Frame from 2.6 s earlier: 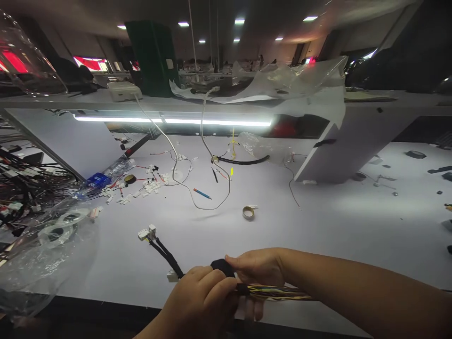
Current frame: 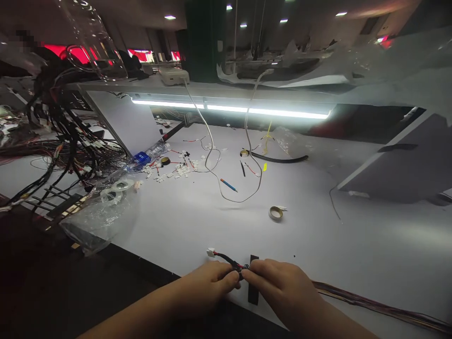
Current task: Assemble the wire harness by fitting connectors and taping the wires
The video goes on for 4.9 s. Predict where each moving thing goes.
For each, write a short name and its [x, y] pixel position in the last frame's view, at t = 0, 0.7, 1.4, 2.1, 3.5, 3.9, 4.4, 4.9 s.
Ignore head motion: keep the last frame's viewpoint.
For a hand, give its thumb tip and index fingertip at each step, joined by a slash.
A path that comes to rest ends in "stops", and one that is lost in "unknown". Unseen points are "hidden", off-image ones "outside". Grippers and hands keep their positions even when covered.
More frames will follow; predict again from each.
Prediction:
black tape roll: [254, 281] [252, 289] [252, 292] [247, 313] [242, 269] [233, 304] [231, 269] [235, 284]
wire harness with white connectors: [240, 272] [243, 271] [250, 306] [248, 282] [247, 297] [242, 273] [245, 286] [248, 303]
left hand: [240, 276]/[239, 290] [245, 272]/[247, 283] [249, 318]/[246, 308] [249, 294]/[242, 273] [240, 294]/[238, 287] [233, 268]/[236, 270] [234, 294]/[236, 291] [231, 297]/[236, 297]
right hand: [252, 281]/[245, 281] [252, 298]/[240, 276] [256, 302]/[238, 288] [263, 306]/[249, 308] [236, 277]/[239, 281] [242, 312]/[233, 314] [240, 248]/[227, 231] [239, 264]/[232, 263]

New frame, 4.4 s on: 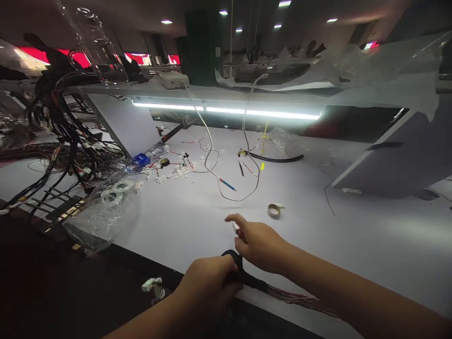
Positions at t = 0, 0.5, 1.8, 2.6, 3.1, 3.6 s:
black tape roll: [232, 264] [235, 278] [252, 297] [250, 276] [246, 293] [230, 283]
wire harness with white connectors: [245, 279] [248, 295] [239, 270] [247, 290] [249, 304] [255, 310]
left hand: [235, 286]/[237, 284] [232, 290]/[237, 290] [237, 270]/[229, 266] [224, 285]/[231, 292] [225, 303]/[232, 300] [230, 302]/[230, 317]
right hand: [240, 243]/[227, 227] [239, 258]/[232, 259] [275, 326]/[262, 320] [233, 264]/[251, 262] [246, 262]/[230, 265] [245, 289]/[256, 297]

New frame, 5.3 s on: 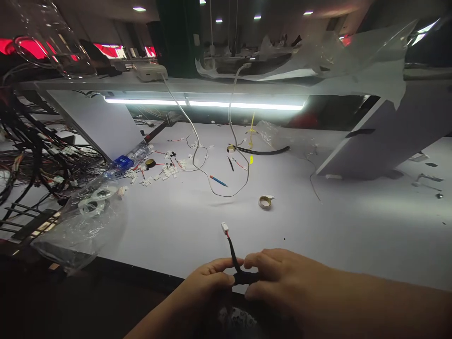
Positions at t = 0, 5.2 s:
wire harness with white connectors: [241, 278] outside

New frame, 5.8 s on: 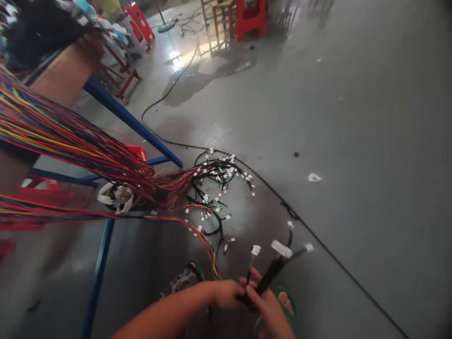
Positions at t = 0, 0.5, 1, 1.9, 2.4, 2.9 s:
wire harness with white connectors: [254, 294] [242, 275] [234, 264] [246, 251] [248, 254] [246, 259]
second wire harness with white connectors: [220, 229] [220, 229] [224, 234] [239, 248] stops
left hand: [249, 313]/[249, 307] [208, 225]/[207, 223] [219, 222]/[221, 222] [236, 225]/[237, 215] [241, 233]/[244, 230] [236, 227]/[244, 233]

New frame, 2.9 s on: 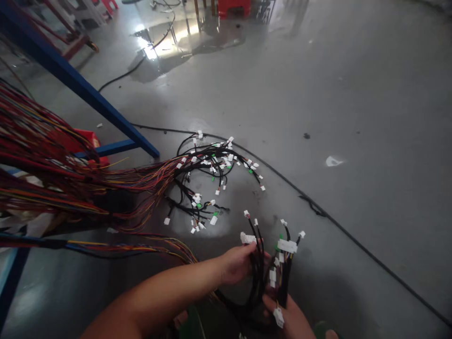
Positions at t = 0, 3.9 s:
second wire harness with white connectors: [257, 273] [269, 284]
left hand: [258, 244]/[270, 251] [196, 184]/[197, 198]
right hand: [265, 294]/[264, 291] [266, 299]/[257, 302]

